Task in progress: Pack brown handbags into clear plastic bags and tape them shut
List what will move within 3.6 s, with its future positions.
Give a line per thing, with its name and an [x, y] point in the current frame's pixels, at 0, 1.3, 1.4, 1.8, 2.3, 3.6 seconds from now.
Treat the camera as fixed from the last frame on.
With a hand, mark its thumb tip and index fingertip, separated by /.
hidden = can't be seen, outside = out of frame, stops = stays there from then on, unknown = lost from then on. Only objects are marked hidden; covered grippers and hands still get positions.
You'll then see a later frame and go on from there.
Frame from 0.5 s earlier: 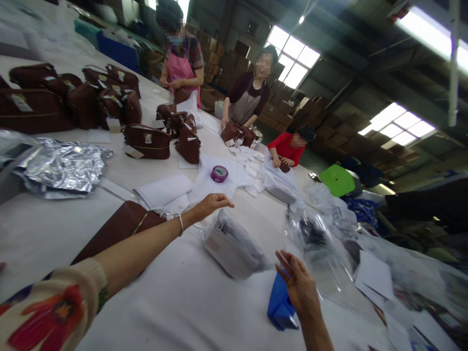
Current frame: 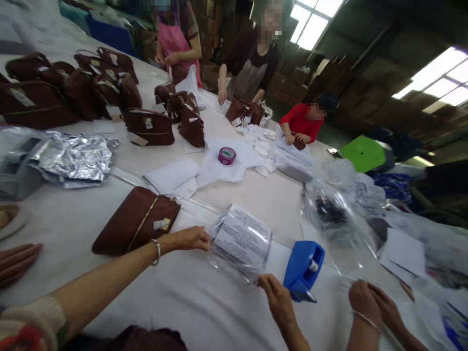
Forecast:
wrapped handbag in clear plastic bag: [241, 243] [229, 271] [227, 272] [229, 274] [227, 275] [229, 244]
right hand: [265, 280]/[262, 286] [287, 282]/[284, 262] [276, 287]/[272, 279] [274, 281]/[266, 275] [278, 291]/[266, 284] [257, 285]/[250, 280]

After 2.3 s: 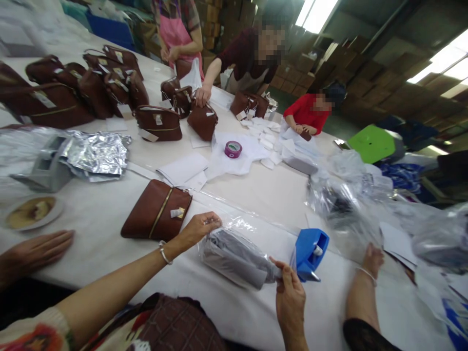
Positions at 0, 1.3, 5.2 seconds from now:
wrapped handbag in clear plastic bag: [238, 255] [240, 230] [240, 227]
left hand: [221, 224]/[220, 227] [214, 230]/[211, 238] [213, 227]/[215, 222]
right hand: [285, 268]/[274, 263] [266, 264]/[259, 261] unknown

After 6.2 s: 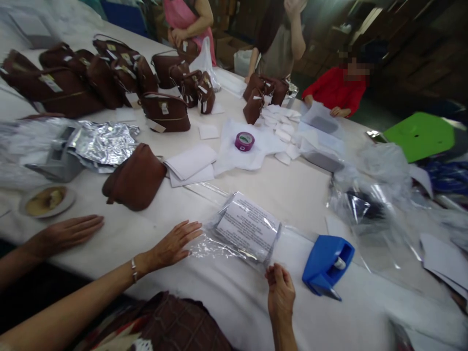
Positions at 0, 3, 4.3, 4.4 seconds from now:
left hand: [190, 249]/[201, 237] [250, 230]/[245, 229] [247, 232]/[250, 223] [247, 233]/[255, 213]
right hand: [277, 266]/[276, 267] [351, 301]/[347, 298] [303, 296]/[302, 298] [276, 286]/[272, 289]

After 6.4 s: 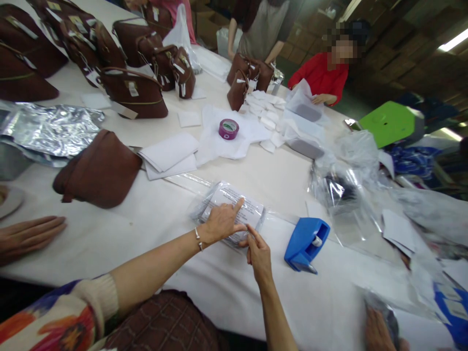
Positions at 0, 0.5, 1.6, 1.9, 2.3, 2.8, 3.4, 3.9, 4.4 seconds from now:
left hand: [247, 227]/[241, 199] [248, 228]/[243, 199] [245, 225]/[243, 197] [236, 222]/[242, 197] [237, 221]/[243, 196] [237, 224]/[242, 198] stops
right hand: [249, 233]/[248, 226] [249, 235]/[248, 224] [316, 260]/[319, 267] [318, 258]/[325, 267] [308, 278]/[313, 287] [278, 281]/[287, 284] [248, 223]/[247, 224] [252, 215]/[259, 191] [244, 221]/[260, 195]

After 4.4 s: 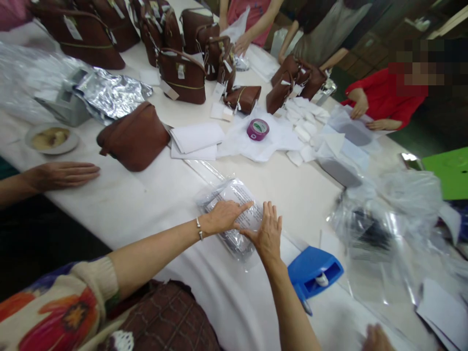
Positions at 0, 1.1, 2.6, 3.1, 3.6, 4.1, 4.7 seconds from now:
left hand: [239, 228]/[251, 203] [225, 200]/[216, 190] [222, 201]/[217, 194] [221, 202]/[215, 194] [221, 200]/[214, 193] [237, 171]/[235, 186] [211, 210]/[214, 205]
right hand: [245, 226]/[271, 206] [316, 297]/[316, 306] [227, 207]/[223, 205] [220, 204]/[227, 189] [227, 184]/[239, 169] [288, 213]/[275, 218] [262, 263]/[266, 256]

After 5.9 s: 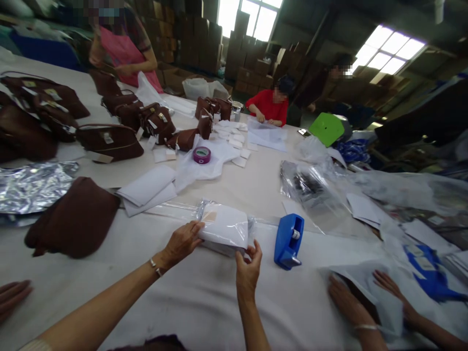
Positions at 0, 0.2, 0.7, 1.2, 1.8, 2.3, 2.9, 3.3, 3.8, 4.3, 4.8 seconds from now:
wrapped handbag in clear plastic bag: [225, 228] [224, 229] [220, 221] [225, 220] [223, 221] [223, 219] [217, 215] [220, 213] [222, 200] [223, 196] [228, 193]
left hand: [200, 236]/[204, 226] [201, 236]/[202, 227] [194, 236]/[201, 222] [205, 231]/[202, 227] [206, 241]/[200, 229] [200, 230]/[202, 226] [201, 225]/[201, 225] [202, 207]/[200, 210] [207, 187]/[208, 181] [209, 184]/[207, 182] [215, 179]/[214, 176]
right hand: [240, 249]/[254, 241] [236, 252]/[250, 245] [229, 242]/[240, 226] [233, 236]/[256, 229] [230, 237]/[252, 231] [232, 237]/[251, 230] [220, 231]/[213, 216] [220, 212]/[217, 203] [219, 187]/[218, 185] [216, 183]/[212, 181] [221, 178]/[215, 175]

